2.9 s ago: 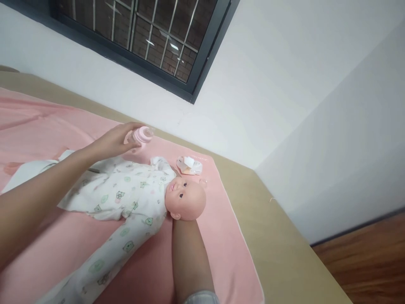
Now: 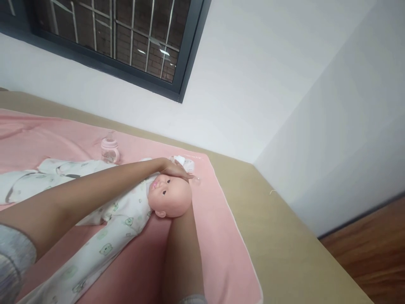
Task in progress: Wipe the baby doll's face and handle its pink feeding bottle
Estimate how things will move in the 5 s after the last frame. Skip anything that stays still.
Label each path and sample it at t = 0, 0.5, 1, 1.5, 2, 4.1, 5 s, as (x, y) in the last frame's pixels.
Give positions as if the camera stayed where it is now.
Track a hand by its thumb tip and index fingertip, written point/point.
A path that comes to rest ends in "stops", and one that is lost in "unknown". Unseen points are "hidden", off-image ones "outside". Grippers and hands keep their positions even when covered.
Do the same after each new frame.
white wipe: (180, 160) (180, 160) (180, 160) (180, 160) (179, 162) (164, 182) (168, 186)

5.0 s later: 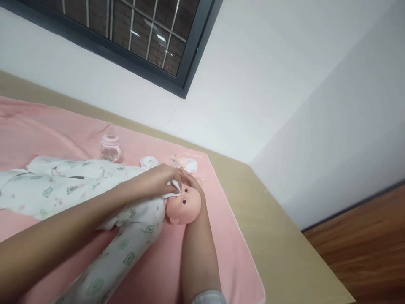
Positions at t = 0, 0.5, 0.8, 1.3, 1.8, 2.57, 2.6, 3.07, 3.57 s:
white wipe: (173, 188) (174, 185) (173, 182) (167, 189) (164, 184) (165, 187) (166, 188) (167, 186) (161, 173)
left hand: (173, 189)/(180, 195) (176, 186)/(181, 191) (175, 182)/(180, 185) (171, 192)/(174, 195) (171, 186)/(172, 188) (179, 185)/(179, 189) (179, 186)/(180, 190) (181, 186)/(178, 188) (169, 170)/(171, 170)
right hand: (179, 177)/(176, 169) (184, 175)/(178, 170) (184, 173)/(178, 170) (184, 174)/(179, 170) (184, 173)/(180, 170) (182, 174)/(179, 172) (182, 174)/(179, 172) (181, 175)/(179, 173) (178, 181)/(172, 181)

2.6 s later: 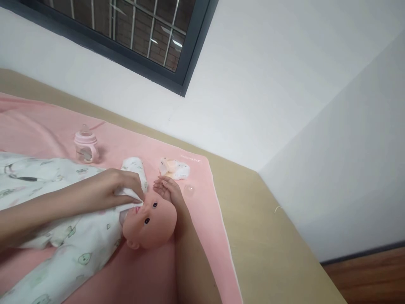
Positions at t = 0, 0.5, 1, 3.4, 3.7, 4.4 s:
pink feeding bottle: (86, 146) (86, 146) (86, 146) hidden (103, 133) (144, 166)
clear bottle cap: (190, 190) (190, 190) hidden (191, 188) (199, 178) (139, 160)
white wipe: (132, 198) (134, 197) (119, 181) hidden hidden hidden
left hand: (140, 199)/(143, 204) (143, 199)/(145, 200) (127, 177)/(135, 177) unknown
right hand: (161, 181)/(160, 178) (160, 183)/(160, 179) (134, 194)/(130, 192) (185, 191)/(197, 179) (188, 176)/(204, 170) (99, 175)/(137, 142)

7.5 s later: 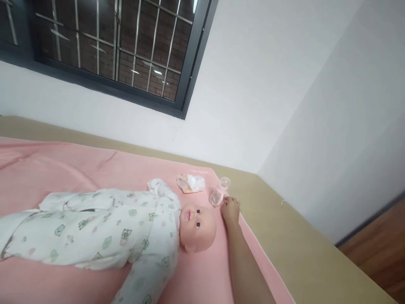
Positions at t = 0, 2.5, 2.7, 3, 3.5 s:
pink feeding bottle: (219, 194) (154, 190) (152, 189) (137, 167) (110, 167)
clear bottle cap: (225, 183) (167, 181) (167, 182) (210, 168) (214, 196)
left hand: (211, 250)/(216, 245) (159, 205)/(158, 168) (158, 201)/(159, 170) (145, 176)/(145, 151) (113, 169)/(111, 157)
right hand: (227, 204)/(223, 201) (150, 204)/(173, 163) (151, 203)/(171, 168) (198, 175)/(220, 153) (211, 201)/(217, 190)

